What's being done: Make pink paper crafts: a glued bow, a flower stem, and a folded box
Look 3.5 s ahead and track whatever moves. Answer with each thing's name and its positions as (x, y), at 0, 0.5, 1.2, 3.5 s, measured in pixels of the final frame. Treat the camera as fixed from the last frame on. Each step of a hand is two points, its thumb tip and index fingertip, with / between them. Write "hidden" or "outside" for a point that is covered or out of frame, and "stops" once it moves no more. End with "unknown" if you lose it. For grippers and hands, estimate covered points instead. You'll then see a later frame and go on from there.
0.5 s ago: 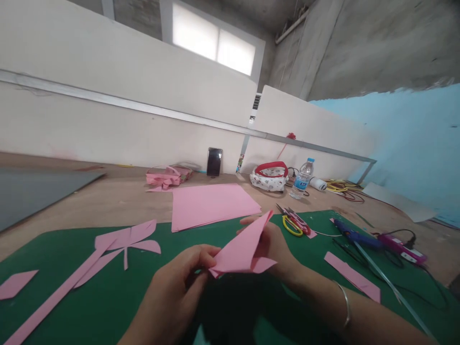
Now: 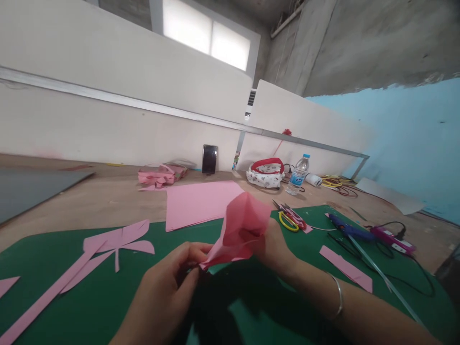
folded pink paper box: (240, 231) (236, 244) (207, 214) (204, 238)
left hand: (210, 263)/(206, 272) (212, 272)/(212, 273) unknown
right hand: (243, 235)/(240, 238) (239, 246)/(241, 240) (236, 238)/(236, 224) (221, 261)/(217, 261)

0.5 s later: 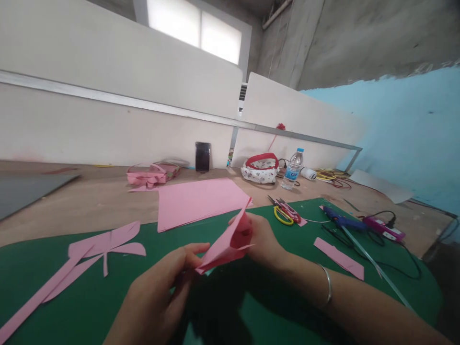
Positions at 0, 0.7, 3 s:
folded pink paper box: (229, 241) (197, 213) (195, 237)
right hand: (232, 243)/(235, 237) (227, 236)/(228, 221) (212, 260)/(209, 259)

